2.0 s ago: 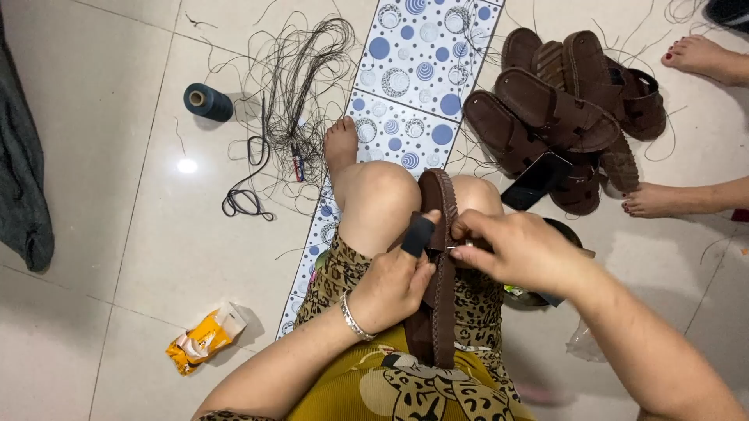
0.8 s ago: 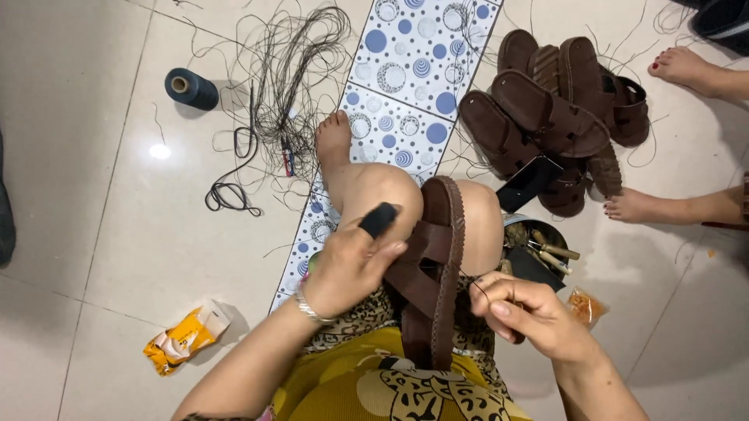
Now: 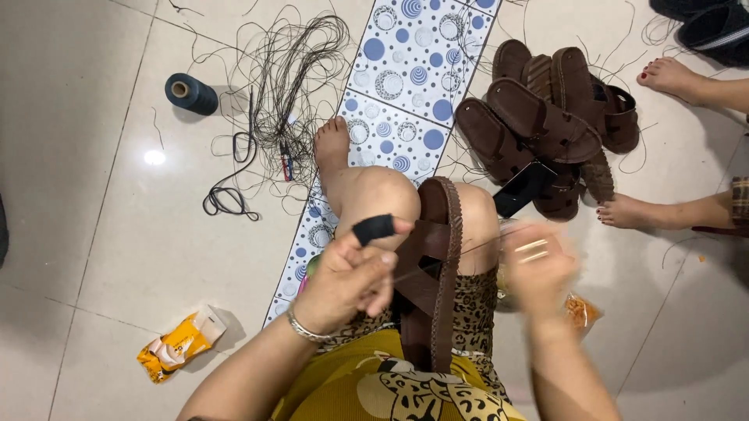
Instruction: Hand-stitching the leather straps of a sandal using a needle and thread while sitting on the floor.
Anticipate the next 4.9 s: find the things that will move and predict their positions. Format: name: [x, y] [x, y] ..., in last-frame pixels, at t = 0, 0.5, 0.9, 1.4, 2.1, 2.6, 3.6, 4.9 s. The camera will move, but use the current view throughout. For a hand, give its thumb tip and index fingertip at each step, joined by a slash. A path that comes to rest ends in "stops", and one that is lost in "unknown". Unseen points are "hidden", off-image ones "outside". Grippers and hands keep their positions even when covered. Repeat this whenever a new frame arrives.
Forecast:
wooden-handled stitching awl: hidden hidden hidden hidden [479, 262] [477, 256] [473, 244] [485, 244]
dark stitching thread: [477, 246] [470, 255] [362, 295] [480, 239] [483, 235] [483, 235] [431, 263] [440, 261]
left hand: [390, 255]/[406, 220] [395, 260]/[413, 274] [317, 305]/[302, 324] [234, 234]/[212, 231] [435, 305]/[440, 223] [441, 298]/[441, 221] [421, 275]/[416, 235] [430, 273]/[419, 284]
right hand: [513, 232]/[519, 228] [494, 259]/[494, 224] [471, 278]/[457, 290] [566, 235]/[571, 195] [500, 276]/[472, 254] [499, 272]/[468, 236] [468, 261]/[472, 259] [477, 260]/[474, 261]

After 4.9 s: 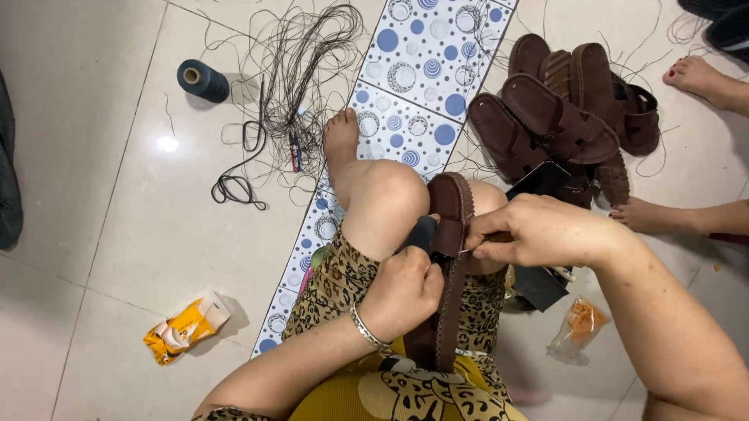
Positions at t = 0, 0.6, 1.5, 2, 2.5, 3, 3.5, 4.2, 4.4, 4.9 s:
wooden-handled stitching awl: [491, 239] [529, 265] [513, 280] [503, 288] hidden hidden hidden [467, 245] [466, 237] [476, 231]
dark stitching thread: [445, 255] [485, 249] [495, 255] [468, 271] [471, 268] [493, 254] [491, 250] [428, 304] [427, 258] [457, 254]
left hand: [435, 267]/[423, 279] [383, 239]/[377, 243] [286, 228]/[288, 220] [429, 291]/[401, 252] [391, 339]/[361, 348] [429, 305]/[433, 210] [440, 300]/[461, 220] [417, 327]/[432, 302] [429, 264]/[431, 261] [444, 256]/[438, 254]
right hand: [483, 254]/[480, 256] [508, 274]/[498, 269] [740, 237]/outside [480, 292]/[474, 287] [522, 243]/[509, 266] [492, 288]/[465, 262] [510, 286]/[482, 247] [466, 252]/[461, 239] stops

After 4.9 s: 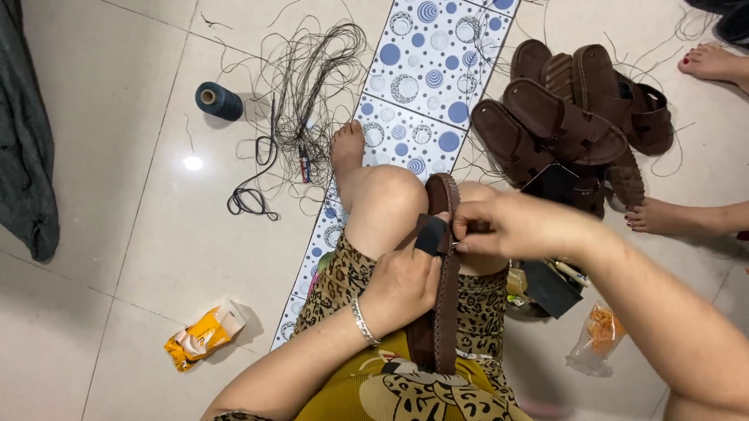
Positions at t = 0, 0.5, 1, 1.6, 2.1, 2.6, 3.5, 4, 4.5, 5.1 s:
brown leather sandal: [440, 274] [443, 276] [430, 276] [430, 276] [430, 276] [430, 276] [442, 278] [445, 277] [465, 276] [448, 263]
wooden-handled stitching awl: [475, 229] [544, 252] hidden hidden hidden [540, 242] [486, 259] [501, 269] [517, 280] [484, 281]
dark stitching thread: [457, 252] [486, 247] [483, 251] [404, 267] [481, 252] [492, 229] [488, 249] hidden hidden hidden
left hand: [442, 253]/[437, 251] [427, 270]/[434, 230] [366, 243]/[367, 213] [390, 281]/[396, 263] [354, 280]/[374, 287] [365, 285]/[379, 306] [445, 297]/[439, 235] [454, 285]/[449, 210] [466, 265]/[465, 221] [462, 240]/[437, 247]
right hand: [464, 247]/[459, 239] [588, 284]/[541, 235] [507, 343]/[513, 349] [479, 259]/[482, 261] [551, 240]/[566, 212] [524, 245]/[500, 261] [497, 270]/[476, 258] [471, 254]/[478, 250] [512, 278]/[514, 267] [458, 302]/[452, 273]

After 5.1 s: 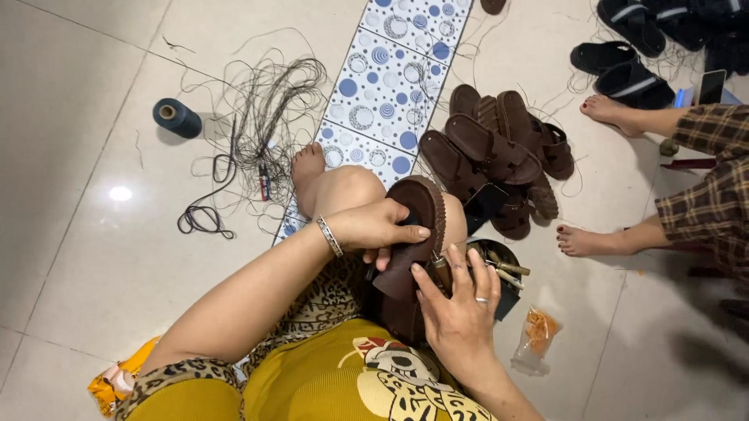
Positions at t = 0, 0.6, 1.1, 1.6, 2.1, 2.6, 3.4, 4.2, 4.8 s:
brown leather sandal: [412, 257] [411, 254] [415, 246] [419, 243] [423, 241] [407, 255] [463, 251] [453, 231] [417, 241]
wooden-handled stitching awl: [444, 271] [447, 261] [458, 260] [466, 268] [475, 262] [464, 278] [518, 238] [516, 225] [479, 255]
dark stitching thread: hidden [385, 258] [397, 260] [399, 256] [401, 254] [398, 232] [254, 154] [243, 173] [333, 205]
left hand: [423, 236]/[401, 244] [414, 212]/[409, 238] [420, 218]/[416, 231] [421, 226]/[421, 221] [420, 210]/[417, 213] [380, 220]/[382, 208] [78, 127]/[75, 111] [65, 152]/[65, 137] [249, 187]/[231, 147]
right hand: [422, 294]/[416, 265] [423, 285]/[423, 265] [476, 290]/[477, 273] [406, 294]/[430, 271] [422, 291]/[444, 260] [432, 308]/[448, 269] [497, 277]/[490, 235] [480, 284]/[483, 236] [412, 294]/[446, 251]

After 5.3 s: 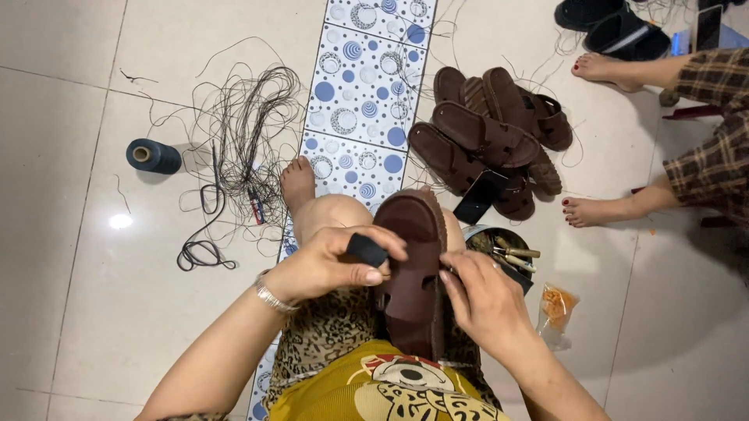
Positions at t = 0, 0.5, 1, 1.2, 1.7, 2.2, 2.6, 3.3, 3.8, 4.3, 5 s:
wooden-handled stitching awl: [459, 271] [466, 273] [501, 288] [515, 283] [455, 292] [434, 289] hidden hidden hidden hidden [479, 292]
dark stitching thread: [396, 269] [334, 212] [461, 256] [358, 219] [369, 209] [369, 213] [364, 234] [456, 263] [375, 215] [347, 231] [458, 261]
left hand: [379, 280]/[397, 259] [408, 258]/[399, 256] [381, 226]/[383, 222] [333, 198]/[336, 191] [348, 207]/[353, 191] [351, 213]/[357, 198] [353, 215]/[357, 207] [373, 234]/[359, 239] [353, 139]/[362, 168] [322, 198]/[319, 172] [430, 245]/[417, 225]
right hand: [447, 276]/[447, 256] [454, 284]/[451, 266] [483, 284]/[476, 293] [478, 289]/[482, 268] [432, 287]/[439, 282] [409, 284]/[424, 282] [461, 272]/[457, 251] [480, 257]/[488, 227] [486, 268]/[474, 306] [494, 279]/[474, 251] [488, 310]/[458, 275]

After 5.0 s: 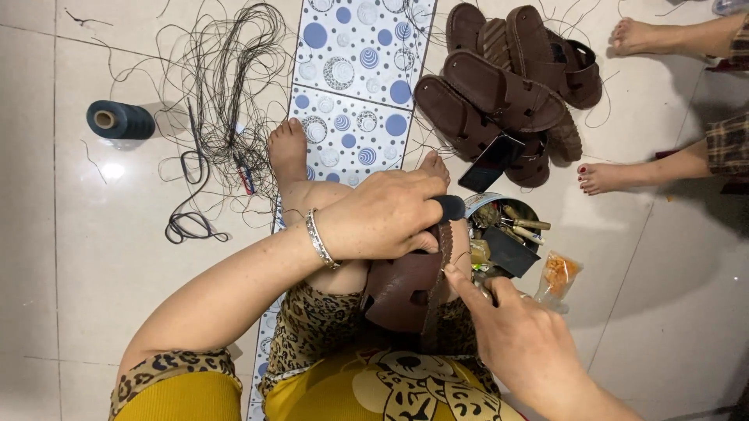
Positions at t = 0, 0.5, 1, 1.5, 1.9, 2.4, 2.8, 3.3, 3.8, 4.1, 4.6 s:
wooden-handled stitching awl: [482, 292] [465, 284] [459, 298] [462, 297] [467, 299] [465, 300] [530, 294] [602, 286] [665, 280] [548, 253] hidden
dark stitching thread: [461, 257] [387, 255] [404, 246] [413, 301] [403, 253] [419, 256] [461, 294] [366, 222] [336, 217] [447, 259] [368, 222]
left hand: [431, 245]/[418, 223] [367, 256]/[361, 244] [374, 232]/[371, 237] [374, 308]/[379, 306] [390, 248]/[364, 246] [399, 254]/[391, 254] [394, 265]/[384, 262] [351, 204]/[360, 187] [131, 118]/[127, 96] [373, 219]/[358, 222] [329, 135]/[325, 175]
right hand: [490, 312]/[460, 274] [452, 289]/[462, 263] [445, 301]/[462, 273] [450, 301]/[467, 272] [452, 300]/[470, 270] [449, 302]/[471, 268] [510, 331]/[494, 295] [470, 372]/[475, 373] [710, 253]/[716, 245] [565, 240]/[573, 214] [492, 264]/[495, 308]

